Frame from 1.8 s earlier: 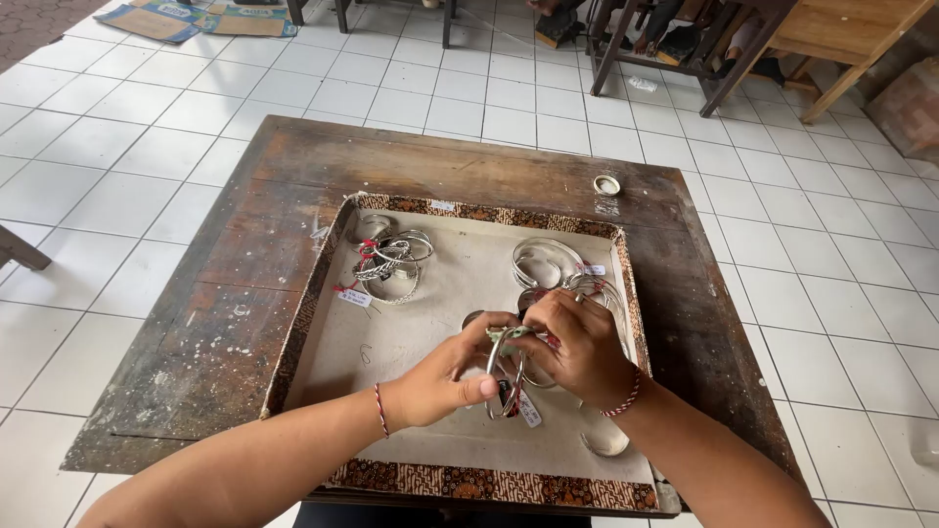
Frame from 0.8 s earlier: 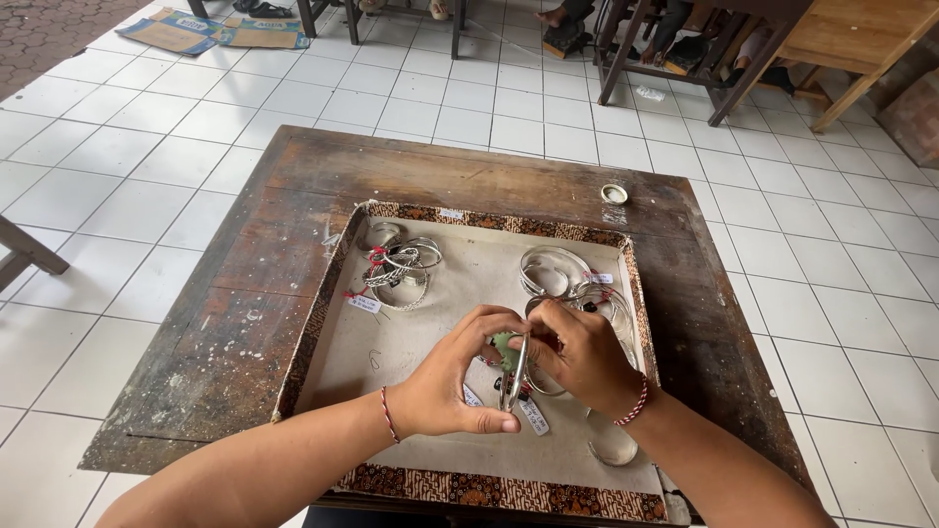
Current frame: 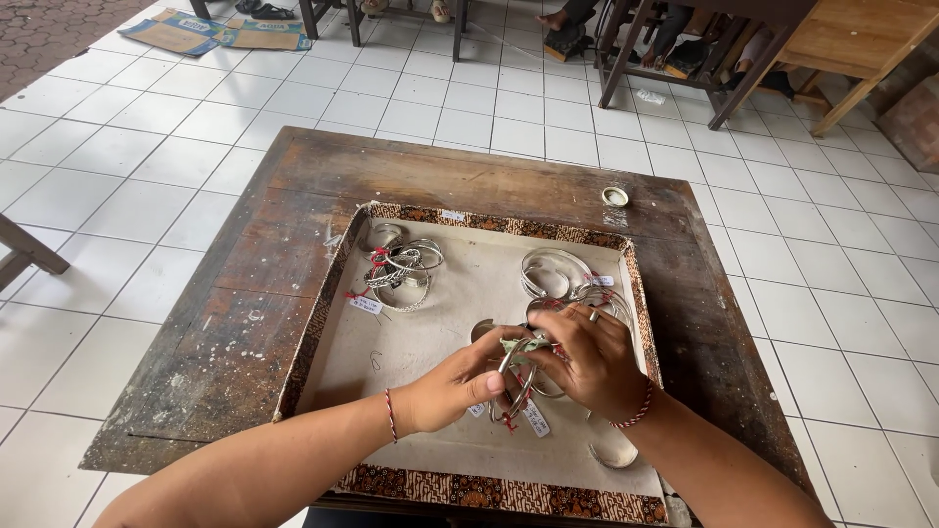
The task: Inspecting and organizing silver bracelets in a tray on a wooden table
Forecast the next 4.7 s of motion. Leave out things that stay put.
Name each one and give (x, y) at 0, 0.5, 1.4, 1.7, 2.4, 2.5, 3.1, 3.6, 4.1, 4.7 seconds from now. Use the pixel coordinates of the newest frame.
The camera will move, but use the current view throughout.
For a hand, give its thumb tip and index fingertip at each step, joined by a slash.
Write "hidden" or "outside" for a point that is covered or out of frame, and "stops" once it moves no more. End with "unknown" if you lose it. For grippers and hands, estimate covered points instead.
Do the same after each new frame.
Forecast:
small green polishing cloth: (521, 346) (522, 347) (521, 346) (523, 359) (516, 362) (520, 374) (526, 343) (514, 339) stops
left hand: (502, 381)/(534, 344) (503, 389)/(532, 343) (520, 413)/(525, 328) (501, 389)/(526, 328) (525, 435)/(532, 341) (530, 438)/(536, 352) (520, 426)/(524, 332) (526, 412)/(525, 320) (524, 418)/(522, 327) (513, 380)/(537, 348)
right hand: (524, 351)/(534, 318) (518, 353)/(563, 284) (525, 333)/(537, 262) (518, 341)/(564, 239) (518, 341)/(517, 267) (524, 353)/(506, 287) (525, 338)/(529, 307) (521, 331)/(538, 327) (522, 334)/(533, 318) (521, 355)/(535, 352)

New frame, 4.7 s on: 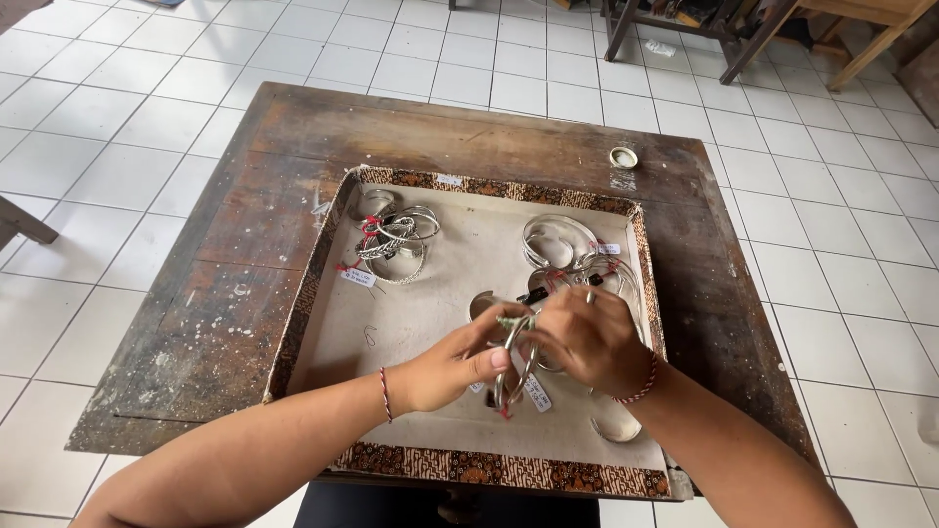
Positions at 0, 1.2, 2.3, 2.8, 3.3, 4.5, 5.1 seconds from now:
pair of silver bangles with red string and black tag: (512, 364) (514, 361) (508, 362) (526, 354) (518, 348) (527, 345) (516, 361)
left hand: (512, 359)/(538, 322) (512, 354)/(535, 315) (499, 342)/(526, 321) (532, 413)/(538, 320) (525, 395)/(529, 306) (537, 403)/(536, 300) (507, 359)/(536, 328)
right hand: (521, 331)/(536, 328) (519, 322)/(520, 296) (520, 322)/(525, 301) (517, 313)/(539, 227) (521, 316)/(552, 217) (521, 302)/(537, 299) (523, 323)/(546, 307)

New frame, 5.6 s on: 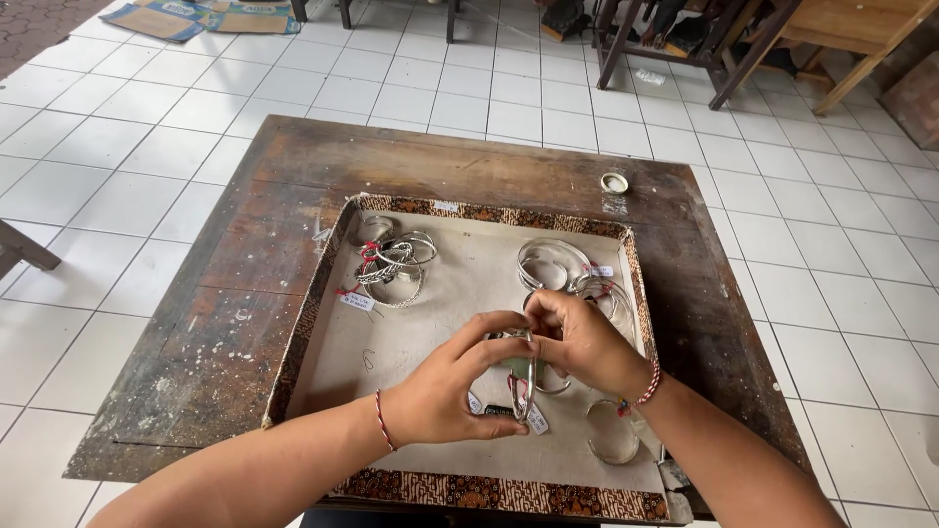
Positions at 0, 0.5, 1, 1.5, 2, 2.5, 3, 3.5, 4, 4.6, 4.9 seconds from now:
pair of silver bangles with red string and black tag: (527, 381) (509, 370) (510, 380) (521, 371) (508, 388) (514, 372) (514, 368) (510, 381) (526, 381) (514, 371) (508, 405)
small green polishing cloth: (518, 356) (517, 341) (510, 339) (515, 342) (512, 350) (530, 332) (512, 337) (517, 347) (519, 363) (512, 341) (510, 370)
left hand: (526, 432)/(533, 348) (498, 374)/(525, 335) (496, 378)/(529, 340) (523, 422)/(526, 330) (496, 371)/(521, 361) (514, 429)/(519, 324) (514, 414)/(519, 325) (509, 410)/(525, 340) (529, 431)/(531, 372) (517, 412)/(526, 335) (501, 388)/(529, 374)
right hand: (514, 344)/(531, 335) (515, 340)/(537, 326) (525, 342)/(528, 336) (516, 328)/(530, 321) (525, 351)/(531, 349) (514, 335)/(529, 323) (512, 339)/(529, 326) (515, 357)/(531, 336) (513, 376)/(510, 357) (518, 341)/(534, 332) (533, 369)/(533, 371)

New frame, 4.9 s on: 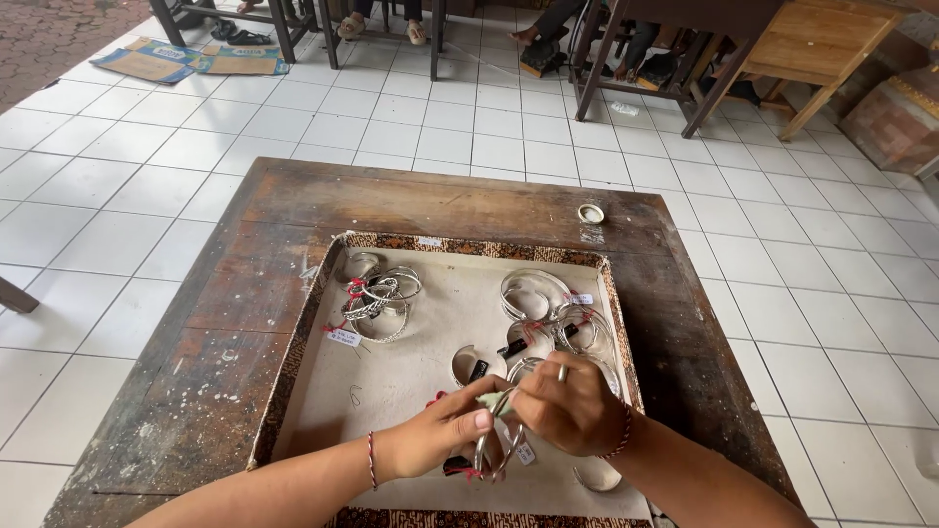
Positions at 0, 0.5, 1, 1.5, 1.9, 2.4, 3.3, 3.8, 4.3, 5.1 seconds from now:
pair of silver bangles with red string and black tag: (496, 436) (497, 402) (506, 415) (496, 410) (497, 422) (510, 411) (494, 408) (499, 417) (488, 406) (488, 402)
small green polishing cloth: (496, 400) (504, 371) (493, 392) (503, 369) (505, 382) (497, 402) (503, 368) (507, 418) (508, 373) (497, 375)
left hand: (488, 419)/(516, 403) (497, 443)/(504, 360) (511, 472)/(508, 372) (483, 412)/(513, 380) (485, 435)/(509, 388) (518, 461)/(507, 375) (486, 436)/(499, 362) (510, 463)/(508, 399) (477, 449)/(492, 360) (483, 460)/(484, 360)
right hand: (519, 398)/(518, 401) (500, 369)/(523, 355) (494, 379)/(515, 381) (497, 379)/(523, 367) (503, 392)/(515, 372) (490, 381)/(512, 379) (497, 377)/(514, 358) (485, 405)/(504, 393) (494, 380)/(516, 363) (492, 372)/(512, 355)

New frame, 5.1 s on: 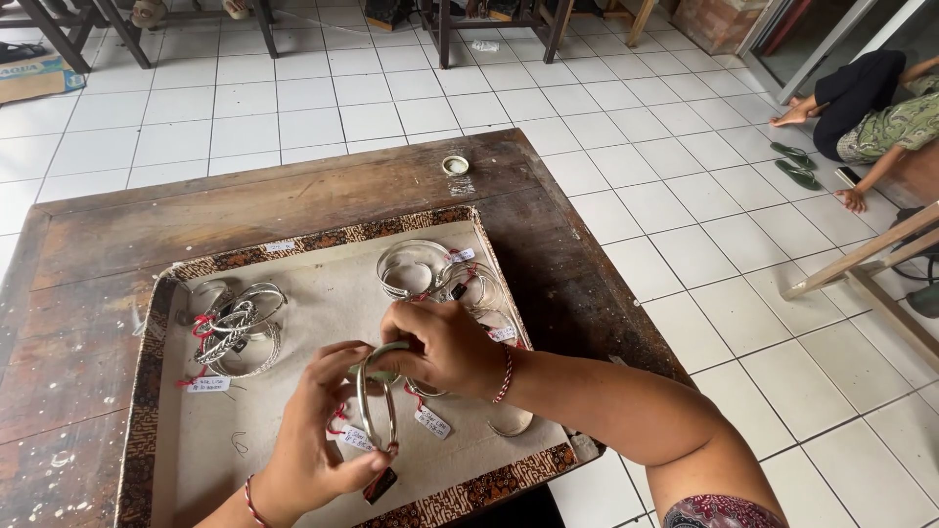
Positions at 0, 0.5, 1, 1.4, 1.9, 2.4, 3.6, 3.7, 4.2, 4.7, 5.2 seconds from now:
pair of silver bangles with red string and black tag: (377, 399) (393, 405) (377, 401) (384, 421) (393, 403) (398, 403) (371, 358) (374, 346) (367, 347) (369, 351) (395, 403)
small green polishing cloth: (380, 368) (404, 395) (383, 361) (371, 388) (396, 379) (384, 380) (405, 341) (408, 331) (412, 332) (413, 295) (389, 366)
left hand: (385, 459)/(365, 356) (413, 457)/(377, 392) (381, 448)/(365, 351) (360, 435)/(399, 370) (412, 452)/(379, 380) (413, 457)/(379, 361) (320, 372)/(389, 346) (334, 358)/(384, 343) (323, 360)/(338, 309) (340, 359)/(370, 389) (381, 390)/(363, 413)
right hand: (371, 368)/(391, 342) (380, 395)/(400, 374) (372, 365)/(393, 347) (397, 385)/(395, 381) (371, 373)/(394, 355) (375, 368)/(402, 353) (396, 330)/(411, 332) (398, 312)/(407, 327) (399, 310)/(409, 333) (413, 278)/(404, 290) (393, 365)/(392, 359)

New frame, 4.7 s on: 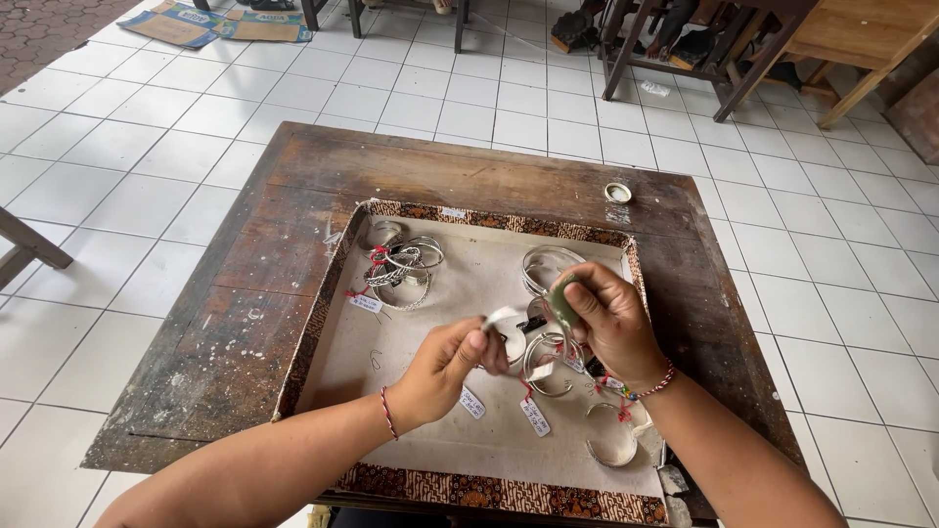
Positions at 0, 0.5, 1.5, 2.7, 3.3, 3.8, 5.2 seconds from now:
pair of silver bangles with red string and black tag: (511, 334) (520, 389) (514, 374) (516, 350) (514, 347) stops
small green polishing cloth: (563, 301) (532, 354) (518, 358) (525, 368) (535, 364) (541, 364) (547, 367)
left hand: (487, 331)/(497, 367) (509, 372)/(482, 386) (508, 364)/(486, 375) (507, 360)/(507, 367) (509, 355)/(498, 365) (506, 350)/(493, 366) (489, 341)/(475, 364)
right hand: (571, 285)/(556, 293) (538, 354)/(535, 349) (535, 359)/(525, 352) (529, 363)/(533, 373) (519, 372)/(532, 375) (534, 361)/(542, 369) (547, 353)/(545, 373)

